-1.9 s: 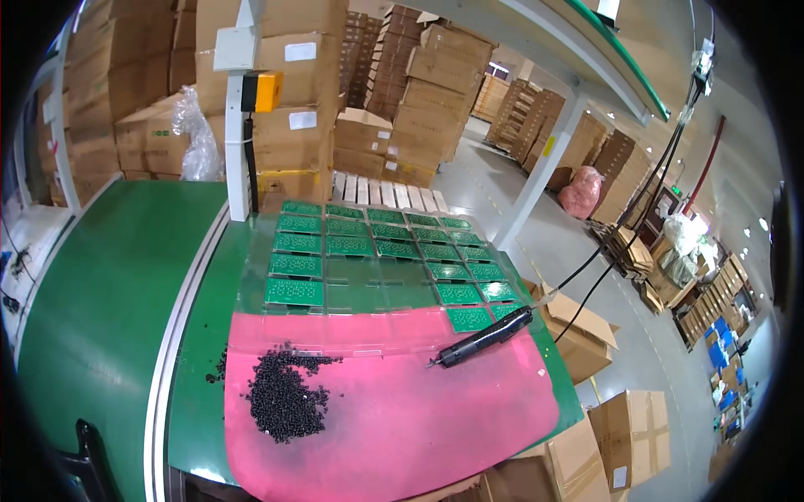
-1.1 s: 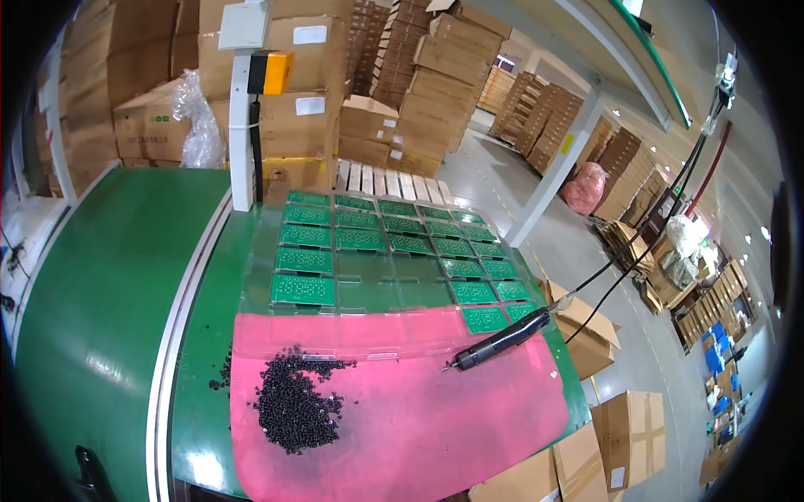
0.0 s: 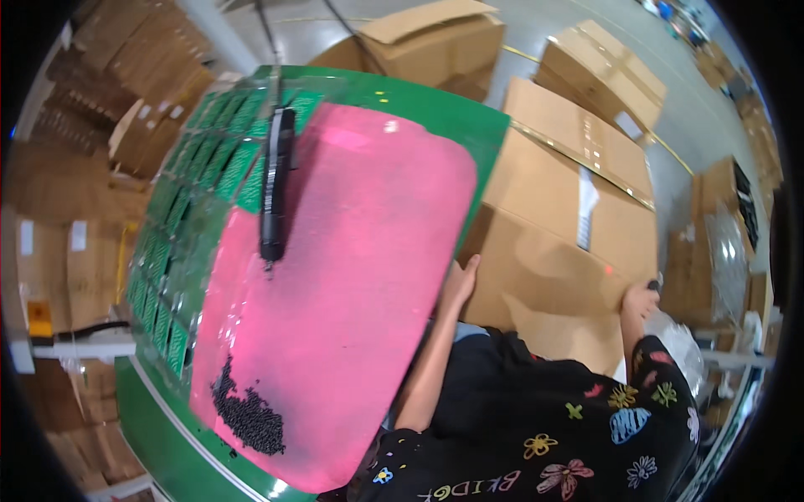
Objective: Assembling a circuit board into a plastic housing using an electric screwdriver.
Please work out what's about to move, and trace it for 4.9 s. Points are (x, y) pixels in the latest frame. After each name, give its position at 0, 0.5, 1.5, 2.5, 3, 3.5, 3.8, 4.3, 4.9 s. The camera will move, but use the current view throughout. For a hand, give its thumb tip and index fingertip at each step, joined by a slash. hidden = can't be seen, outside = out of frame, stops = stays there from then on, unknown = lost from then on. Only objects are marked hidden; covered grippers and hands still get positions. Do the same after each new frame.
large taped cardboard box: (565, 232) (569, 211) (546, 212) (555, 221) (557, 217) (565, 222) (558, 224) (547, 219) (552, 220)
small tape-wrapped cutter blade: (653, 286) (672, 263) hidden (645, 228) (645, 243) (630, 170) (619, 194) (509, 144) (520, 157)
left hand: (469, 255)/(452, 247) (486, 227)/(467, 213) (426, 261)/(419, 257) (424, 259)/(424, 259) (429, 261)/(426, 256) (458, 250)/(449, 247) (451, 256)/(445, 254) (438, 264)/(432, 261) (447, 260)/(443, 256)
right hand: (647, 275)/(647, 295) (665, 262)/(668, 272) (487, 140)/(495, 132) (645, 228)/(648, 227) (645, 240)/(646, 243) (605, 175)/(605, 171) (621, 193)/(613, 194) (503, 144)/(509, 140) (512, 159)/(516, 157)

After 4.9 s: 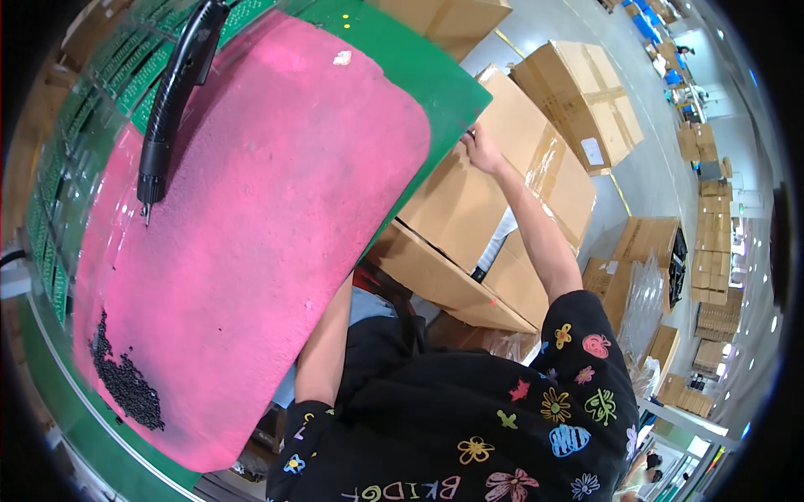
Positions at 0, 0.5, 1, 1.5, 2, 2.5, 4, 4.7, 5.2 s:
large taped cardboard box: (484, 207) (491, 204) (489, 211) (483, 195) (472, 215) (481, 220) (503, 211) (481, 210) (486, 210)
small tape-wrapped cutter blade: (471, 133) (580, 250) (575, 251) (561, 214) (569, 210) (602, 235) (575, 253) (577, 252) (517, 272)
left hand: (359, 218)/(356, 211) (344, 215)/(344, 214) (339, 217)/(336, 216) (534, 359)/(547, 324) (567, 410)/(572, 379) (517, 428)/(524, 397) (479, 127)/(484, 126) (471, 266)/(469, 263) (495, 282)/(489, 278)
right hand: (462, 133)/(467, 132) (579, 251)/(584, 254) (576, 250)/(580, 250) (566, 207)/(555, 208) (576, 202)/(565, 192) (594, 231)/(586, 222) (574, 256)/(580, 254) (574, 249)/(582, 252) (512, 271)/(510, 265)

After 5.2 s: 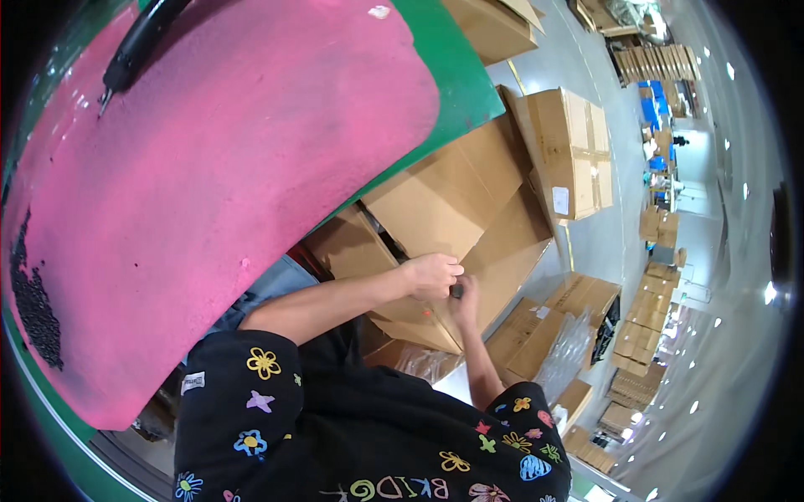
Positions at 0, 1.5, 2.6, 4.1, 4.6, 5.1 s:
large taped cardboard box: (446, 220) (477, 214) (465, 228) (449, 215) (436, 242) (442, 245)
small tape-wrapped cutter blade: (456, 290) (480, 337) hidden hidden (508, 346) (440, 277)
left hand: (434, 292)/(429, 286) (410, 182)/(390, 188) (386, 231)/(382, 218) (347, 171)/(332, 141) (302, 187)/(306, 183) (320, 338)/(328, 325)
right hand: (451, 287)/(452, 281) (481, 331)/(496, 325) (449, 341)/(449, 353) (423, 304)/(404, 308) (504, 340)/(511, 346) (424, 262)/(421, 255)

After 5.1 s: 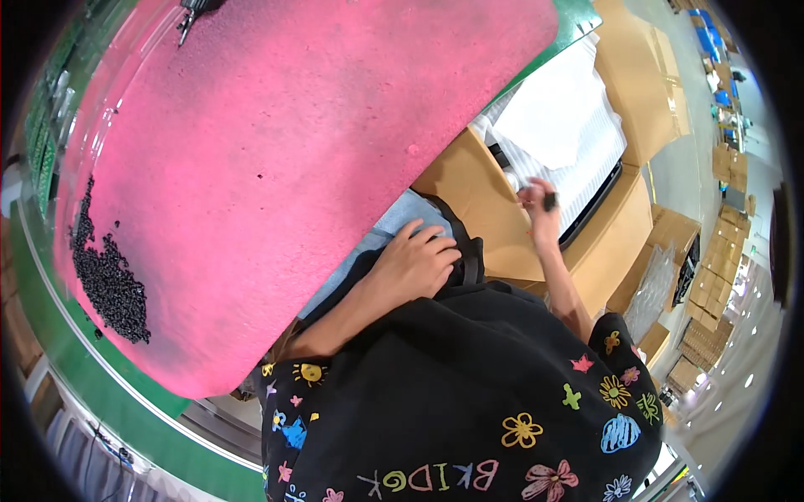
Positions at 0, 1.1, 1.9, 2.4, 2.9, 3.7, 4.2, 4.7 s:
large taped cardboard box: (546, 169) (549, 148) stops
small tape-wrapped cutter blade: (549, 201) (463, 253) (129, 371) stops
black plastic housing: hidden hidden hidden (502, 74) (511, 66) (328, 104) (297, 127) (220, 156)
left hand: (447, 271)/(454, 256) (449, 274)/(444, 257) (142, 362)/(149, 375) unknown
right hand: (533, 187)/(528, 180) (456, 291)/(403, 225) (500, 75)/(493, 59) (517, 71)/(528, 62) (628, 147)/(646, 141) outside outside unknown

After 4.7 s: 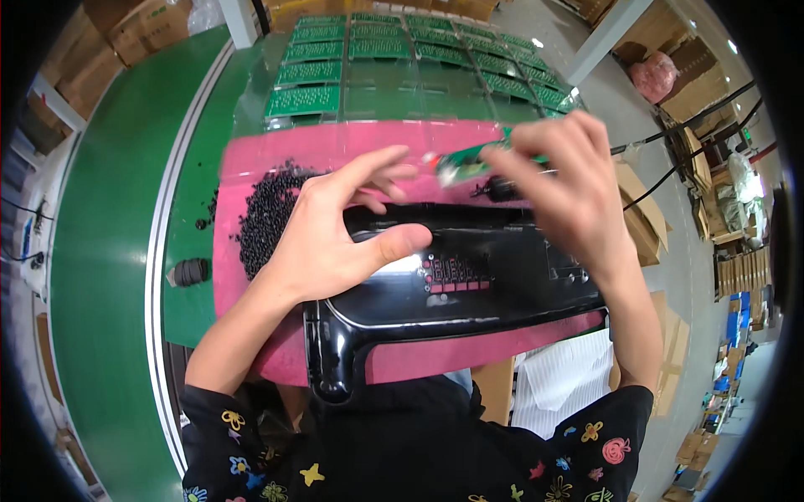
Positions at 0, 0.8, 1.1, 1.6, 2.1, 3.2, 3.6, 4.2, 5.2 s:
green circuit board: (484, 159) (465, 331) (463, 283) (456, 273) stops
black electric screwdriver: (505, 188) (505, 188) (505, 188) (505, 188) (505, 188) (550, 141) (545, 189) (574, 220) (593, 227)
few small black screws: hidden hidden hidden hidden hidden hidden (447, 239) (445, 256) hidden
left hand: (428, 232)/(408, 163) (407, 341)/(436, 286) (415, 309)/(426, 255) (413, 305)/(412, 249) (417, 306)/(424, 245) (297, 196)/(300, 185) (435, 246)/(436, 231) (439, 263)/(436, 250) (437, 304)/(433, 279)
right hand: (525, 171)/(512, 151) (521, 327)/(517, 312) (504, 315)/(513, 260) (499, 300)/(504, 249) (503, 299)/(507, 249) (567, 123)/(553, 104) (618, 171)/(582, 134) (648, 235)/(621, 167) (644, 228)/(602, 192)

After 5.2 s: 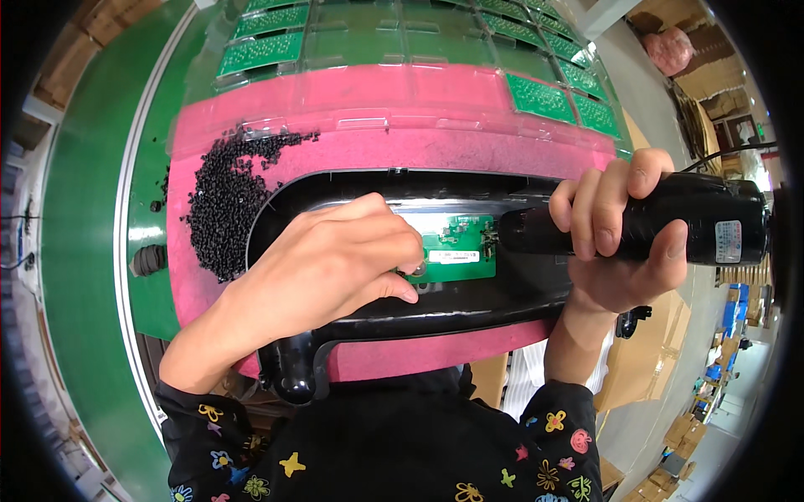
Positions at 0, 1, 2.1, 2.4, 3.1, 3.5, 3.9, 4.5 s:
black electric screwdriver: (628, 223) (624, 252) (567, 246) (551, 240) (529, 194) (559, 271) (546, 304) (492, 317)
left hand: (409, 293)/(403, 263) (411, 283)/(401, 263) (383, 213)/(376, 204) (380, 216)/(375, 206) (378, 236)/(367, 227) (405, 256)/(390, 238) (412, 256)/(400, 243) (404, 225)/(380, 221)
right hand: (692, 232)/(637, 168) (698, 273)/(662, 215) (622, 290)/(631, 154) (553, 260)/(596, 144) (436, 207)/(479, 117) (659, 285)/(671, 196) (580, 347)/(625, 238) (404, 330)/(452, 251)

